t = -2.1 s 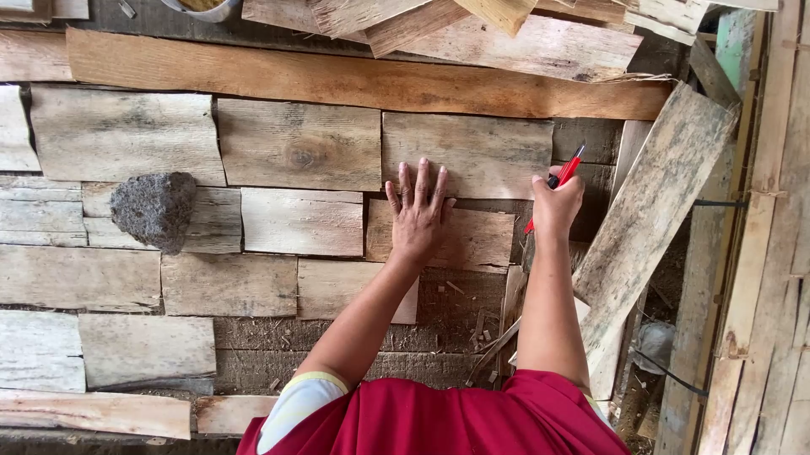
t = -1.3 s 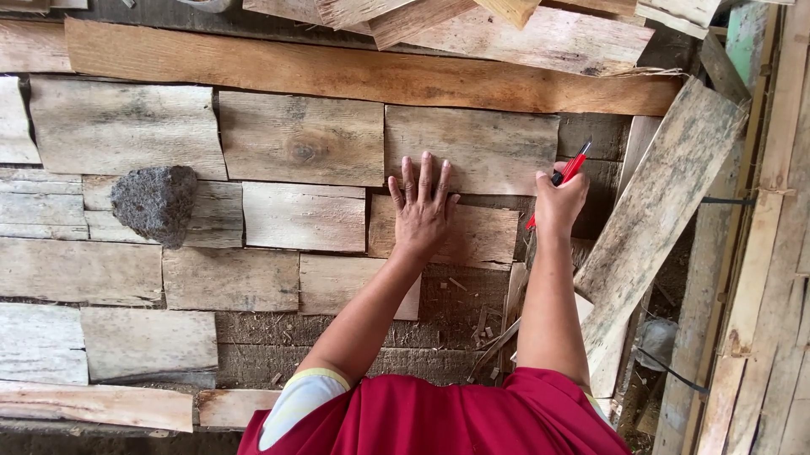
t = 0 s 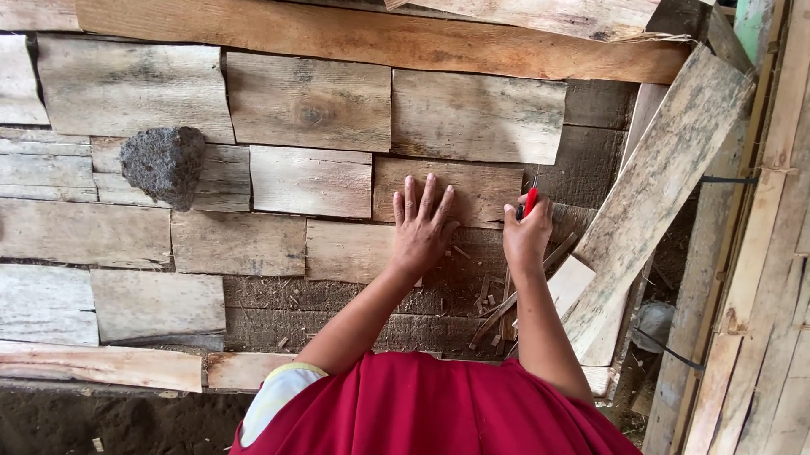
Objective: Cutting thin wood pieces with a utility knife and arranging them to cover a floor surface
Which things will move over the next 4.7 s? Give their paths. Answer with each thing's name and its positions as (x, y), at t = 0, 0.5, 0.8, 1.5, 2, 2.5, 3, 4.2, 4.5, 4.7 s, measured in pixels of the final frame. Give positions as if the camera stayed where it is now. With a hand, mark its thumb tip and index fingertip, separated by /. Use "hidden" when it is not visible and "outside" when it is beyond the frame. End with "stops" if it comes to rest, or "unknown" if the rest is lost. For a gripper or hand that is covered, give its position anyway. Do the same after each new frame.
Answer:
red utility knife: (526, 209) (525, 205) (525, 204) (524, 203) (508, 229) (436, 259) stops
left hand: (458, 226)/(452, 188) (458, 223)/(452, 185) (459, 222)/(452, 185) (459, 221)/(452, 184) (442, 253)/(437, 218) (401, 284)/(382, 252) (402, 282)/(385, 250) unknown
right hand: (507, 209)/(522, 202) (504, 207)/(519, 199) (504, 207)/(519, 199) (505, 205)/(518, 198) (485, 227)/(498, 223) (417, 269)/(430, 258) (416, 266)/(426, 256) stops

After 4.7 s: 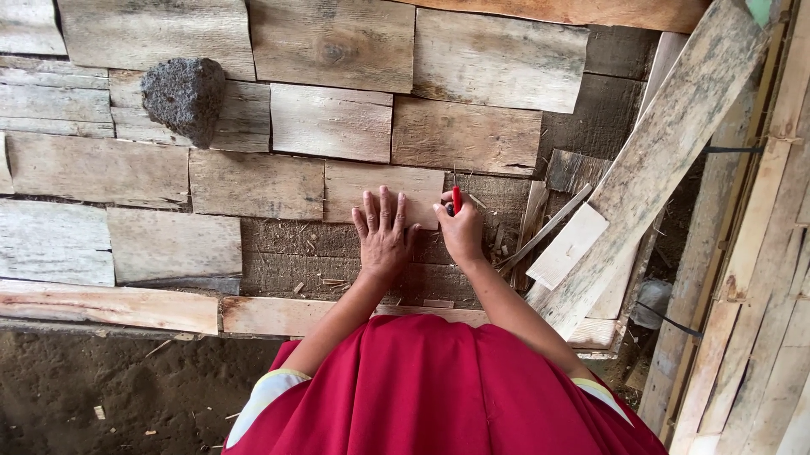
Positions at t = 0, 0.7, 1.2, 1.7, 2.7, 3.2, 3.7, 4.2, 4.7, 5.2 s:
red utility knife: (456, 203) (455, 204) (453, 205) (471, 238) (584, 264) (643, 298) (666, 315) (528, 277) (519, 292) (510, 307)
long mottled wood sheet: (651, 162) (651, 162) (651, 162) (651, 162) (616, 174) (623, 161) (592, 151) (493, 115) (439, 110) (470, 104)
small pale rectangular wood block: (567, 244) (567, 244) (567, 244) (567, 244) (567, 235) (638, 246) (650, 251) (498, 238) (440, 227) (453, 234)
left hand: (419, 228)/(403, 194) (419, 227)/(403, 193) (420, 228)/(404, 194) (422, 233)/(408, 202) (531, 312)/(531, 299) (531, 298)/(542, 283) (522, 300)/(527, 266) (511, 277)/(502, 243) (456, 262)/(436, 231) (469, 268)/(455, 234)
right hand: (433, 209)/(443, 201) (435, 210)/(442, 201) (436, 212)/(444, 203) (453, 238)/(462, 231) (561, 280)/(583, 274) (630, 294)/(639, 291) (638, 305)/(659, 308) (512, 304)/(526, 285) (483, 266)/(492, 261) (536, 251)/(548, 227)

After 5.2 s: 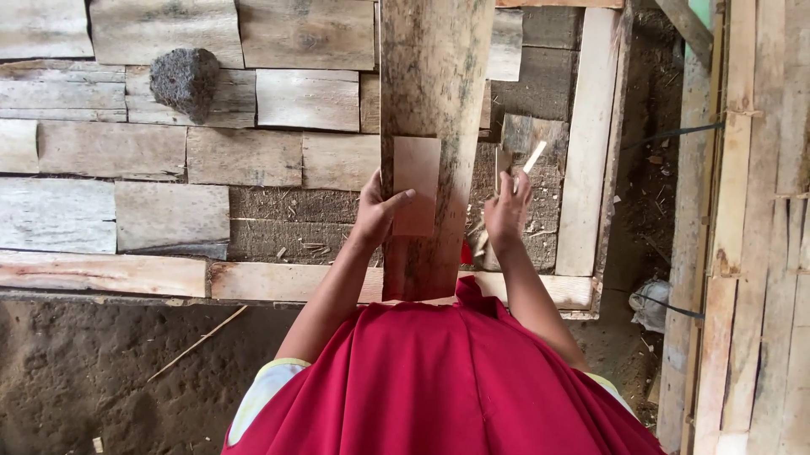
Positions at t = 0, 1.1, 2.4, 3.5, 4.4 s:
long mottled wood sheet: (433, 88) (433, 75) (618, 221) (442, 88) (459, 96)
small pale rectangular wood block: (415, 186) (423, 170) (555, 282) (421, 191) (435, 187)
bunch of wood scraps: (519, 168) (545, 140) (591, 361) hidden hidden
left hand: (419, 194)/(405, 164) (426, 174)/(411, 147) (553, 293)/(548, 249) (422, 206)/(415, 174) (432, 201)/(423, 169)
right hand: (495, 200)/(501, 175) (553, 147)/(557, 133) (596, 366)/(614, 370) (487, 206)/(512, 185) (475, 234)/(489, 214)

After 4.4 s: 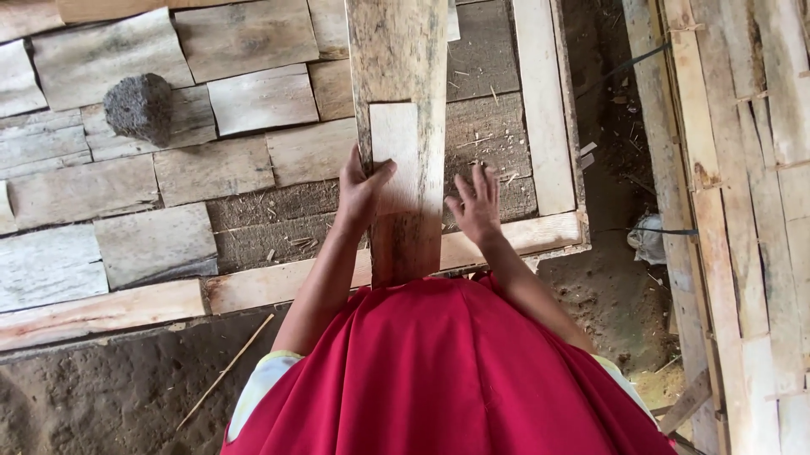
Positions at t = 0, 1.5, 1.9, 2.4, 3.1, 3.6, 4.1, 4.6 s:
red utility knife: hidden hidden hidden (430, 191) (463, 156) (497, 130) (524, 155) (560, 146)
long mottled wood sheet: (400, 70) (443, 81) (389, 79) (312, 98) (313, 75) (306, 115) (445, 195) (479, 181)
small pale rectangular wood block: (395, 157) (435, 164) (398, 163) (338, 183) (426, 169) (454, 136) (508, 178) (524, 138)
left hand: (393, 167)/(377, 140) (429, 178)/(407, 143) (393, 170)/(381, 152) (338, 187)/(324, 175) (423, 176)/(415, 157) (449, 195)/(447, 184) (405, 194)/(403, 163) (422, 163)/(419, 167)
right hand: (448, 196)/(456, 175) (476, 205)/(483, 194) (461, 170)/(465, 160) (419, 193)/(437, 175) (444, 171)/(459, 158) (465, 139)/(481, 130) (517, 183)/(519, 170) (528, 146)/(545, 144)

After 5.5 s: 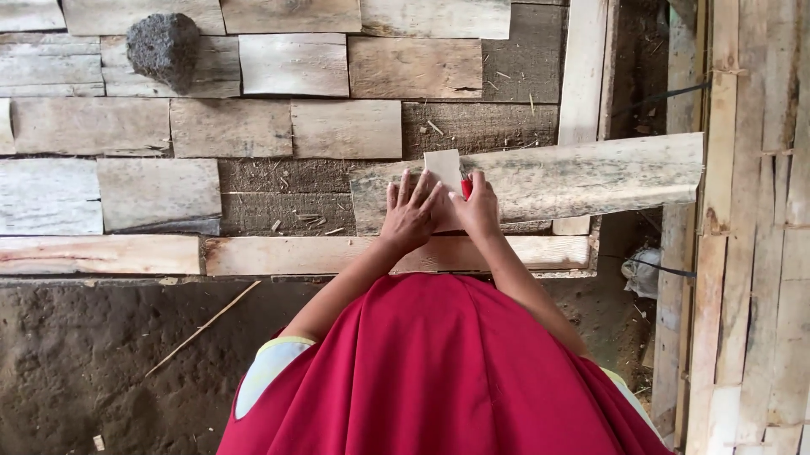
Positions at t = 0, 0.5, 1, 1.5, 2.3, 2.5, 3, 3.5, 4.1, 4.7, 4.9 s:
red utility knife: (467, 191) (462, 221) (462, 219) (458, 221) (487, 205) (491, 203) (465, 217) (479, 217) (504, 215) (522, 222) (509, 212)
left hand: (434, 224)/(441, 184) (440, 224)/(442, 183) (442, 224)/(442, 184) (435, 228)/(436, 186) (437, 230)/(441, 186) (437, 231)/(441, 187) (435, 229)/(441, 186) (446, 231)/(451, 184) (451, 228)/(464, 184) stops
right hand: (451, 194)/(468, 178) (457, 229)/(461, 189) (455, 231)/(462, 191) (449, 234)/(457, 192) (471, 218)/(478, 191) (477, 217)/(478, 204) (455, 230)/(460, 210) (469, 225)/(472, 203) (487, 216)/(503, 200) (525, 199)/(523, 201) (510, 190)/(507, 192)

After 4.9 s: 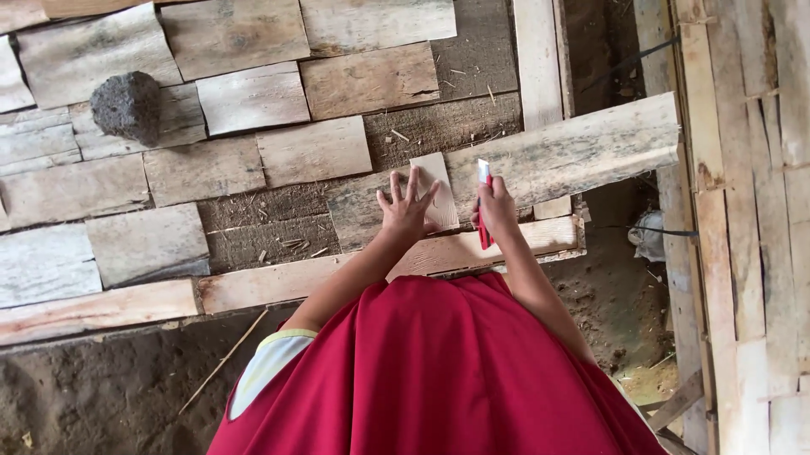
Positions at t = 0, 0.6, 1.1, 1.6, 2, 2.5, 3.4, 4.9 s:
red utility knife: (485, 206) (457, 188) (461, 201) (470, 235) (467, 237) (469, 217) (459, 199) (460, 198)
right hand: (481, 183)/(479, 186) (445, 177)/(453, 173) (441, 178)/(450, 173) (453, 207)/(458, 206) (463, 238)/(468, 231) (456, 201)/(463, 200) (437, 182)/(449, 182) (448, 185)/(456, 183)

